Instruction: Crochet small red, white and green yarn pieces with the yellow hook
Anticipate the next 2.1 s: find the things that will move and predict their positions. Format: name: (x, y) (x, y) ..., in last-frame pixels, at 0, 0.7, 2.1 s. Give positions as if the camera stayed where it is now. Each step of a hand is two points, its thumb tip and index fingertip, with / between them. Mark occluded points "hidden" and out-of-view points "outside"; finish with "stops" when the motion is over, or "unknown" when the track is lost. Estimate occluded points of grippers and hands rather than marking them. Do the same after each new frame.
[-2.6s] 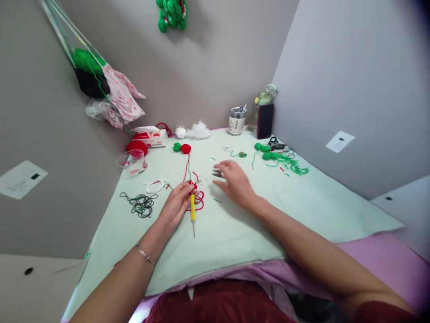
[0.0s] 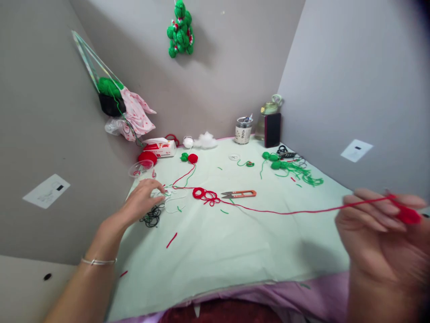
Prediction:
yellow crochet hook: hidden (279, 223) (242, 230)
small red crochet piece with trailing yarn: (407, 215) (254, 230) (229, 259)
left hand: (167, 196)/(166, 194) (180, 165)/(175, 168) (212, 230)/(215, 227)
right hand: (396, 205)/(409, 205) (252, 219)/(248, 224) (221, 247)/(225, 253)

